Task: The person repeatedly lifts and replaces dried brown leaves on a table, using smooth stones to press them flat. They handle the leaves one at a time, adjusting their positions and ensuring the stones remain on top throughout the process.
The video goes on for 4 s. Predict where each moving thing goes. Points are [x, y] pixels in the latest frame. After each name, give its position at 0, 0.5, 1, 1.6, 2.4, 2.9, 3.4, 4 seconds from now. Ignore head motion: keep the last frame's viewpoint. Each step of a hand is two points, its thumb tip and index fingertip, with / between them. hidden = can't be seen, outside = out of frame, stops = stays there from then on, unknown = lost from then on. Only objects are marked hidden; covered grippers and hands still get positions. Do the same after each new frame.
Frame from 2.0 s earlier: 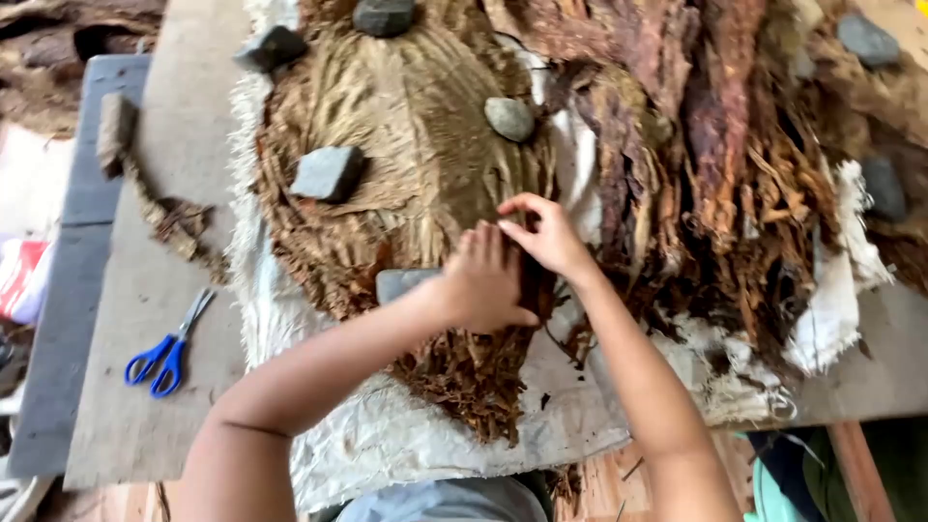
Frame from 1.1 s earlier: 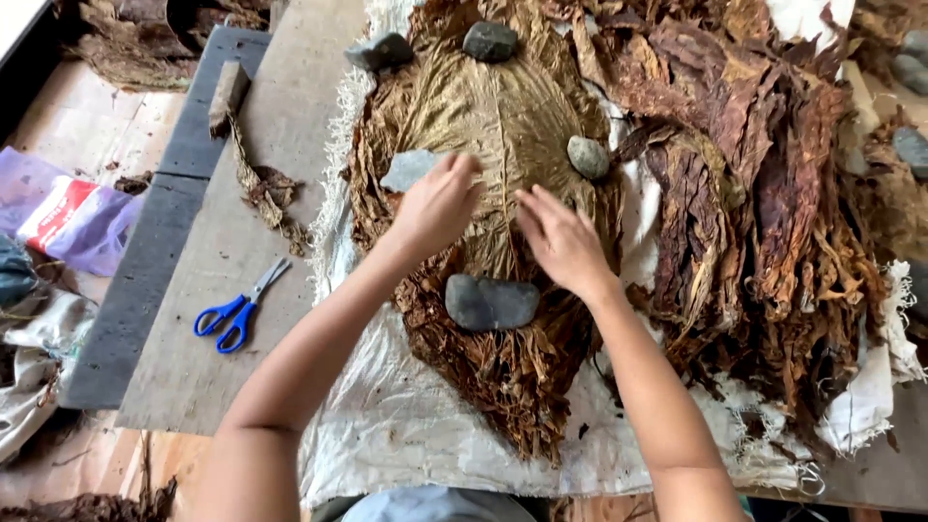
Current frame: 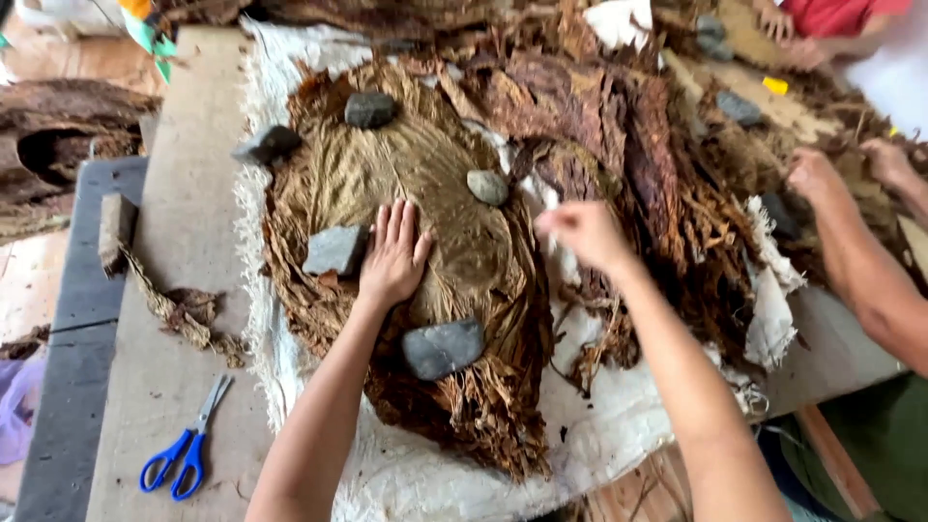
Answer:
dried brown tobacco leaf: hidden [674, 170] [717, 11] [445, 176] [450, 182] [434, 202] [433, 223] [443, 228]
left hand: [432, 236]/[412, 205] [427, 231]/[406, 201] [429, 233]/[410, 203] [447, 202]/[441, 202] [484, 158]/[495, 157] [415, 231]/[420, 204] [431, 265]/[430, 257] [404, 271]/[382, 242]
right hand: [539, 228]/[535, 223] [647, 150]/[661, 154] [687, 87]/[683, 92] [493, 181]/[488, 179] [470, 183]/[464, 196] [458, 204]/[465, 185] [455, 240]/[463, 229] [490, 205]/[483, 198]

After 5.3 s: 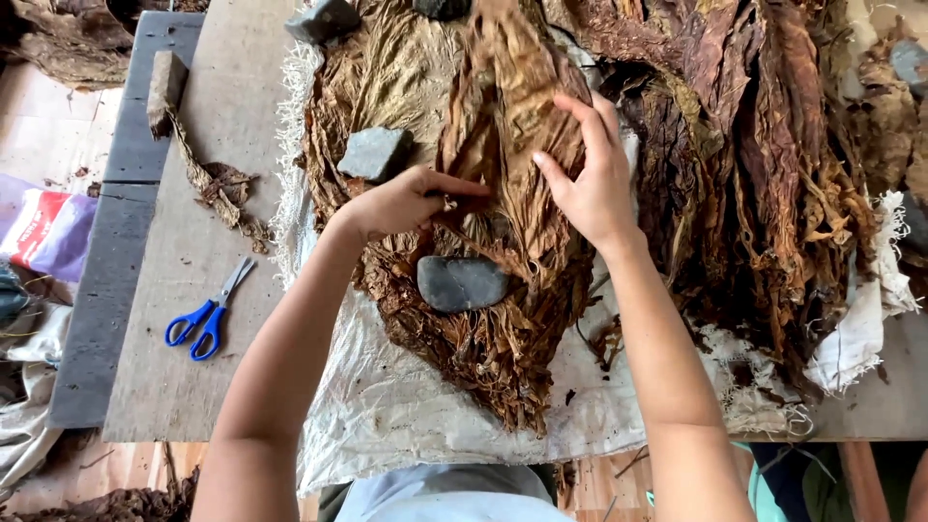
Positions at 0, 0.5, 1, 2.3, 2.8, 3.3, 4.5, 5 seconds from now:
large oblong dark gray stone: [463, 283] [463, 283] [463, 283] [516, 160] [504, 191] [489, 262] [497, 272] [497, 272]
dried brown tobacco leaf: [510, 138] [503, 114] [517, 145] [478, 135] [497, 140] [496, 172] [495, 139] [506, 132]
left hand: [442, 212]/[489, 200] [519, 180]/[437, 110] [481, 190]/[491, 159] [501, 219]/[463, 167] [506, 257]/[435, 190] [470, 299]/[434, 222] [522, 180]/[534, 162] [495, 85]/[490, 104]
right hand: [533, 156]/[558, 102] [569, 154]/[554, 134] [555, 206]/[555, 182] [513, 173]/[503, 142] [495, 247]/[500, 178] [481, 307]/[488, 243] [503, 212]/[510, 214] [486, 68]/[490, 92]

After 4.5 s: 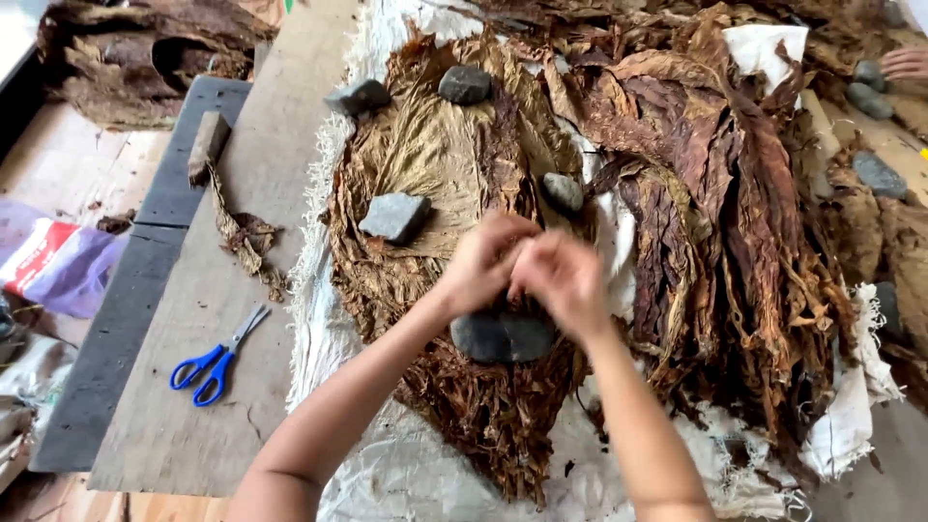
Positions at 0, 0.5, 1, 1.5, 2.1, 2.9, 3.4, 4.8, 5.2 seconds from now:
angular blue-gray stone: [394, 216] [394, 216] [394, 216] [394, 216] [382, 199] [367, 177] [431, 183] [398, 207] [398, 207]
dried brown tobacco leaf: [510, 210] [519, 204] [514, 204] [486, 213] [462, 229] [477, 234] [449, 243] [489, 207] [520, 235]
left hand: [532, 247]/[543, 232] [512, 164]/[506, 179] [477, 155]/[459, 152] [417, 174]/[440, 167] [414, 192]/[421, 177] [474, 218]/[477, 187] [399, 219]/[410, 171] [451, 265]/[467, 255] [526, 239]/[524, 198]
right hand: [514, 275]/[521, 278] [507, 150]/[507, 170] [573, 136]/[563, 136] [533, 142]/[541, 157] [436, 218]/[440, 185] [378, 225]/[366, 152] [432, 228]/[428, 154] [541, 151]/[552, 152] [578, 195]/[579, 188]

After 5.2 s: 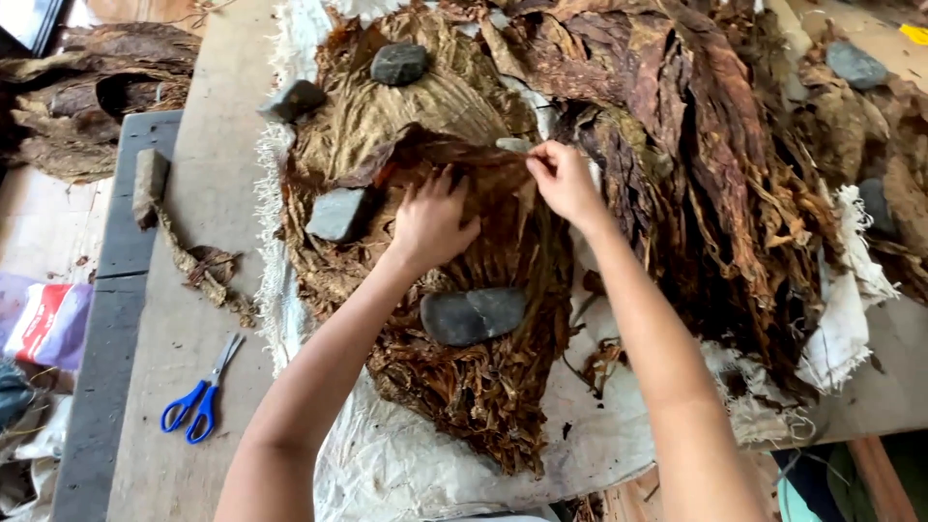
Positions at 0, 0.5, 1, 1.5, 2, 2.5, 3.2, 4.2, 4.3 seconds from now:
round pale gray stone: [513, 146] [524, 161] [523, 221] [532, 235] stops
dried brown tobacco leaf: [471, 218] [482, 235] [460, 255] [454, 235] [421, 233] [434, 221] [437, 191] [436, 181] [442, 187]
left hand: [477, 220]/[467, 178] [515, 181]/[516, 157] [513, 257]/[547, 200] [518, 254]/[513, 201] [381, 164]/[368, 99] [378, 120]/[370, 117] [378, 50]/[378, 59] [353, 86]/[348, 85] [361, 97]/[356, 98]
right hand: [522, 164]/[522, 156] [527, 186]/[533, 192] [530, 195]/[541, 203] [518, 182]/[535, 187] [422, 119]/[405, 104] [458, 107]/[453, 88] [467, 27]/[464, 28] [491, 75]/[497, 70] [477, 88]/[486, 90]

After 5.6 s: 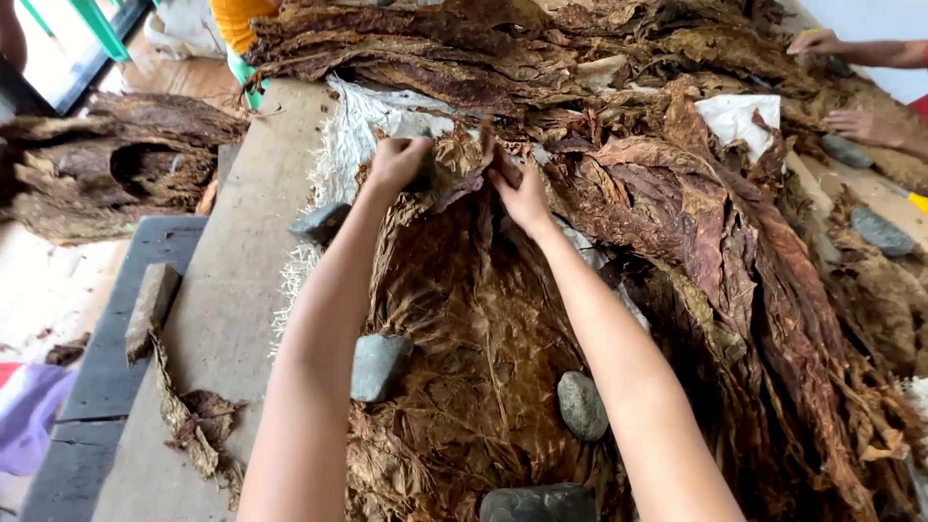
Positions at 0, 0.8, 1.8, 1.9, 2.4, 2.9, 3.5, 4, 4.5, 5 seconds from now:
round pale gray stone: [581, 405] [581, 405] [581, 405] [581, 405] [581, 405] [581, 405] [597, 430] [537, 264] [561, 274] [561, 274]
small dark gray stone: [419, 170] [480, 248] [473, 250] [483, 252] [472, 183] [462, 183] stops
dried brown tobacco leaf: [471, 334] [463, 329] [468, 329] [466, 336] [471, 325] [468, 339] [475, 319] [501, 348] [506, 348] [486, 387]
left hand: [439, 144]/[434, 150] [481, 246]/[456, 175] [481, 202]/[466, 178] [494, 277]/[487, 229] [478, 206]/[466, 165] [573, 350]/[570, 336] [588, 471]/[607, 400] [554, 297]/[538, 247] [597, 432]/[577, 407] [548, 496]/[532, 476]
right hand: [488, 180]/[490, 185] [457, 147]/[460, 137] [488, 179]/[499, 195] [488, 179]/[499, 194] [498, 178]/[496, 189] [541, 258]/[544, 256] [550, 281]/[552, 283] [576, 289]/[573, 294] [590, 346]/[591, 347] [583, 350]/[587, 325]

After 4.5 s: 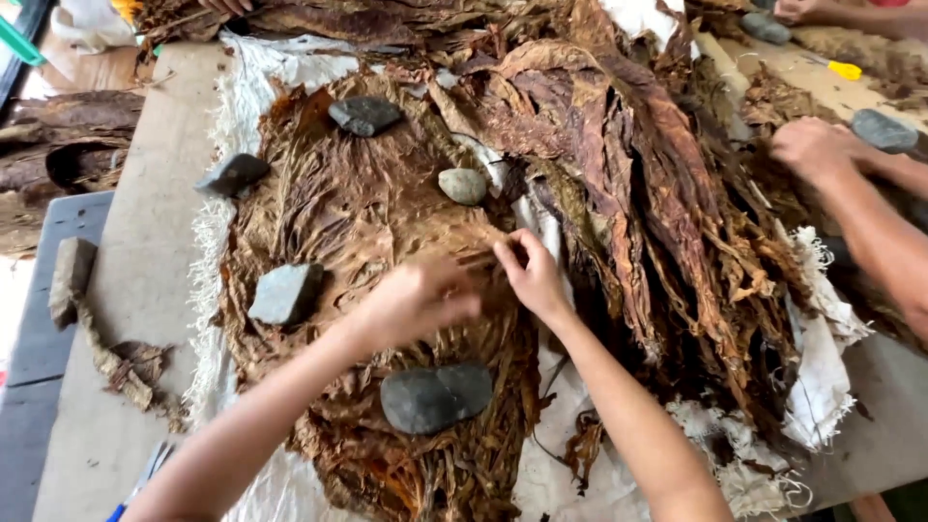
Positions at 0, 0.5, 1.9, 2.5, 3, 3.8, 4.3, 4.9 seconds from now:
angular blue-gray stone: [286, 293] [286, 293] [391, 153] [333, 206] [326, 188] stops
dried brown tobacco leaf: [392, 246] [362, 275] [379, 264] [384, 256] [371, 265] [403, 240] stops
left hand: [480, 305]/[470, 292] [423, 353]/[424, 348] [300, 161]/[296, 165] [274, 213]/[267, 200] [296, 325]/[299, 323] [358, 258]/[326, 231] [356, 277]/[310, 259] [360, 311]/[341, 287]
right hand: [493, 244]/[496, 246] [476, 244]/[478, 221] [345, 165]/[386, 141] [294, 234]/[321, 182] [286, 318]/[289, 251] [425, 262]/[437, 217] [446, 277]/[481, 241] [514, 204]/[513, 198]

